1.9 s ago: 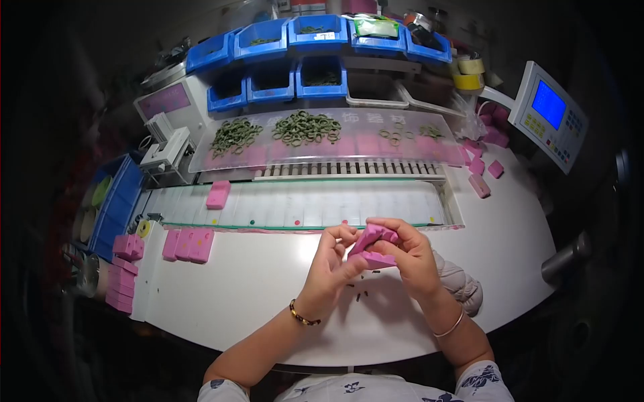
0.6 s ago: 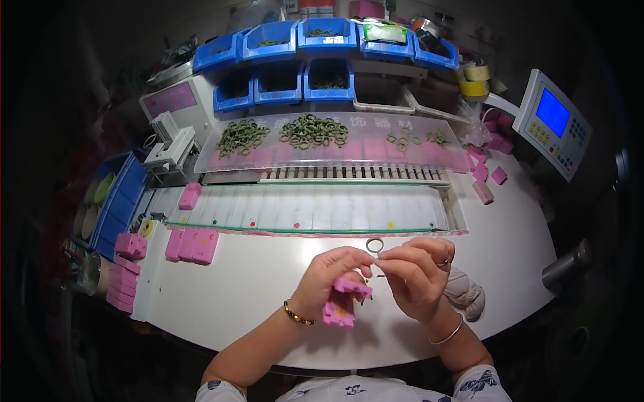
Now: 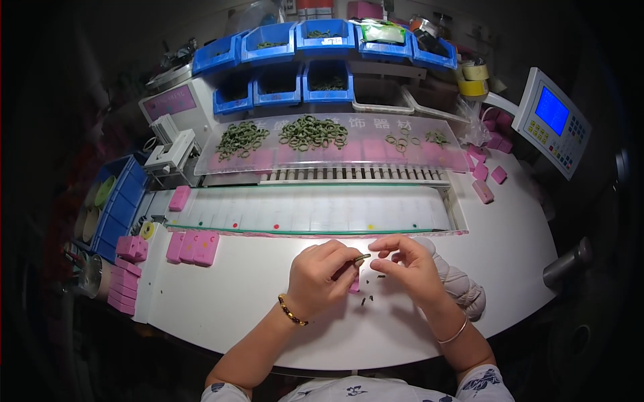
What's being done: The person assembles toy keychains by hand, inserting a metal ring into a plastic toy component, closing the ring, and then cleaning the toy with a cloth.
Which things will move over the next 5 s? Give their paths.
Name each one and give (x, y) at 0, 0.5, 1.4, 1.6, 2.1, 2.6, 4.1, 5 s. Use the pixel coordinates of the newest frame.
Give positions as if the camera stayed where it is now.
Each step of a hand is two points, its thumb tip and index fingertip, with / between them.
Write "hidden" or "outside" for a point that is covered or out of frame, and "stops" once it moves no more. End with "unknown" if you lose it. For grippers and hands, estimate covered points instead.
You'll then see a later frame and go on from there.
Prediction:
pink rubber mold: (354, 282) (358, 286) (315, 242) (291, 131) (349, 254) (363, 300) (357, 266) (231, 174)
green ring: (361, 257) (368, 261) (355, 227) hidden hidden hidden hidden hidden
rolled grey cloth pouch: (456, 283) (456, 283) (456, 283) (456, 283) (440, 269) (421, 296) (456, 284) (456, 284)
left hand: (356, 264)/(358, 257) (361, 266)/(361, 258) (343, 234)/(339, 240) (295, 95)/(301, 109) (344, 208)/(361, 227) (357, 249)/(374, 249) (364, 281)/(351, 260) (259, 105)/(257, 104)
right hand: (373, 264)/(372, 254) (376, 263)/(376, 257) (397, 264)/(402, 242) (409, 266)/(415, 246) (426, 285)/(426, 245) (408, 305)/(379, 295) (365, 257)/(370, 247) (387, 286)/(382, 272)

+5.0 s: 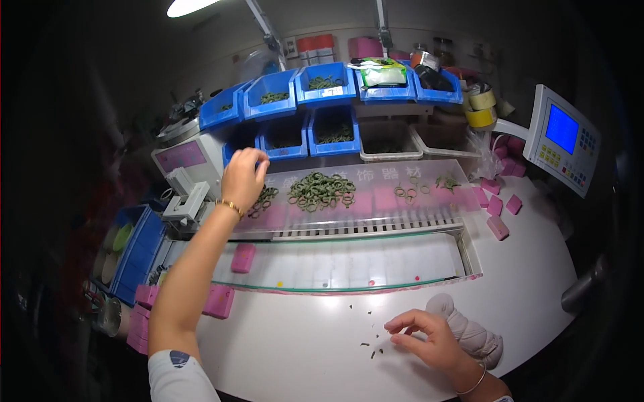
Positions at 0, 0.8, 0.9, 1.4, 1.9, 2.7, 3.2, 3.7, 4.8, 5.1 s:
brownish pink rubber mold: (498, 228) (498, 228) (498, 228) (498, 228) (498, 228) (498, 228) (498, 228) (498, 228) (489, 223) (526, 201)
row of pink rubber molds: (448, 197) (448, 197) (448, 197) (448, 197) (448, 197) (474, 200) (478, 200) (480, 200) (486, 199) (487, 198)
left hand: (265, 162)/(263, 162) (264, 145)/(275, 140) (265, 144)/(278, 137) (383, 182)/(399, 178) (460, 260)/(478, 248) (473, 213)/(466, 188) (473, 215)/(471, 193) stops
right hand: (394, 339)/(390, 327) (401, 349)/(401, 335) (401, 349)/(401, 335) (427, 344)/(427, 329) (504, 268)/(518, 246) (484, 212)/(489, 199) (488, 186)/(487, 186) (500, 211)/(502, 205) (483, 230)/(485, 218) (520, 203)/(526, 195)

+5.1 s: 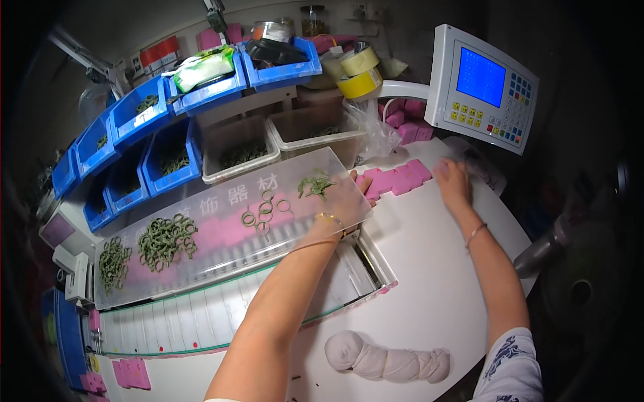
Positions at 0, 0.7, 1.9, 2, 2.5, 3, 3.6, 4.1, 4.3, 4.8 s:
pink rubber mold with orange cavity: (141, 373) (141, 373) (150, 377) (169, 378) outside (265, 377) (255, 398) (239, 388) outside outside
small dark green molded piece: hidden hidden hidden hidden hidden (275, 365) (250, 388) outside (266, 378) (262, 378)
brownish pink rubber mold: (442, 170) (429, 189) (461, 291) stops
row of pink rubber molds: (387, 181) (398, 206) (367, 335) stops
left hand: (374, 203)/(366, 177) (393, 231)/(384, 206) (165, 379)/(149, 381) (181, 383)/(164, 381) outside/(248, 362) (283, 400)/(244, 370) (223, 360)/(253, 371) (198, 355)/(229, 368) (237, 365)/(268, 368) (266, 383)/(274, 379)
right hand: (434, 172)/(440, 162) (422, 187)/(425, 179) outside/(284, 389) outside outside/(250, 386) (287, 363)/(271, 330) outside/(233, 388) outside (288, 382)/(289, 387) (281, 393)/(285, 393)

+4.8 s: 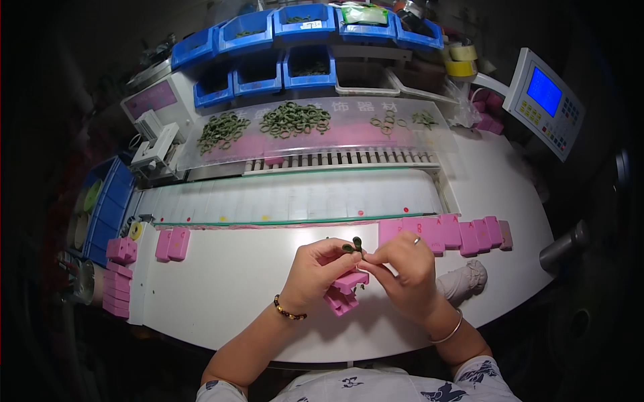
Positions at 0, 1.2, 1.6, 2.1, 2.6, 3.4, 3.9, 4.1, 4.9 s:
pink rubber mold with orange cavity: (345, 291) (345, 306) (344, 305) (346, 306) (348, 304) (340, 296) stops
small dark green molded piece: (353, 246) (359, 258) (362, 256) (362, 257) (361, 260) stops
left hand: (352, 255)/(359, 254) (360, 268)/(362, 271) (363, 265)/(368, 275) (363, 267)/(366, 274) (362, 267)/(362, 269) (351, 258)/(350, 259) stops
right hand: (366, 264)/(374, 260) (368, 256)/(357, 249) (370, 250)/(361, 247) (369, 256)/(359, 248) (365, 262)/(358, 252) (363, 268)/(359, 253) (364, 266)/(361, 254) (361, 268)/(359, 255) (360, 269)/(357, 255)

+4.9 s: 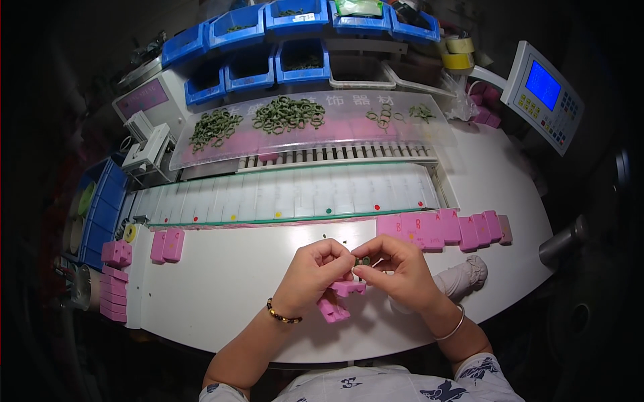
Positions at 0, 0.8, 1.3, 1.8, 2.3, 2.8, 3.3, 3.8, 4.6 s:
right hand: (359, 268)/(356, 253) (361, 268)/(359, 254) (361, 271)/(358, 256) (363, 268)/(359, 255) (364, 268)/(359, 252) (373, 267)/(362, 253) (373, 272)/(368, 251) (367, 265)/(371, 245) (369, 258)/(378, 235)

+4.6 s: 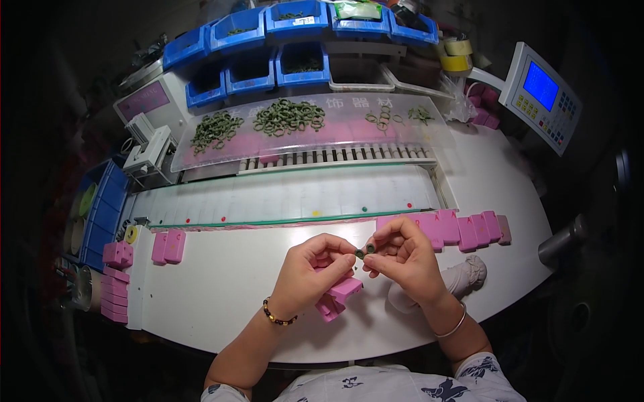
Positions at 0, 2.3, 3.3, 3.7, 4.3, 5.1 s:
rolled grey cloth pouch: (451, 280) (451, 280) (451, 280) (451, 280) (451, 280) (417, 275)
pink rubber mold with orange cavity: (338, 297) (334, 311) (320, 276) (355, 266) (333, 269) (356, 282)
small dark green molded piece: (365, 251) (357, 271) hidden hidden hidden hidden
left hand: (351, 258)/(351, 251) (348, 258)/(357, 275) (306, 228)/(323, 240) (335, 231)/(360, 246) (323, 226)/(335, 240) (334, 232)/(361, 246)
right hand: (369, 258)/(377, 235) (377, 275)/(371, 275) (397, 125)/(388, 113) (365, 291)/(345, 280) (396, 310)/(377, 291) (406, 288)/(373, 268)

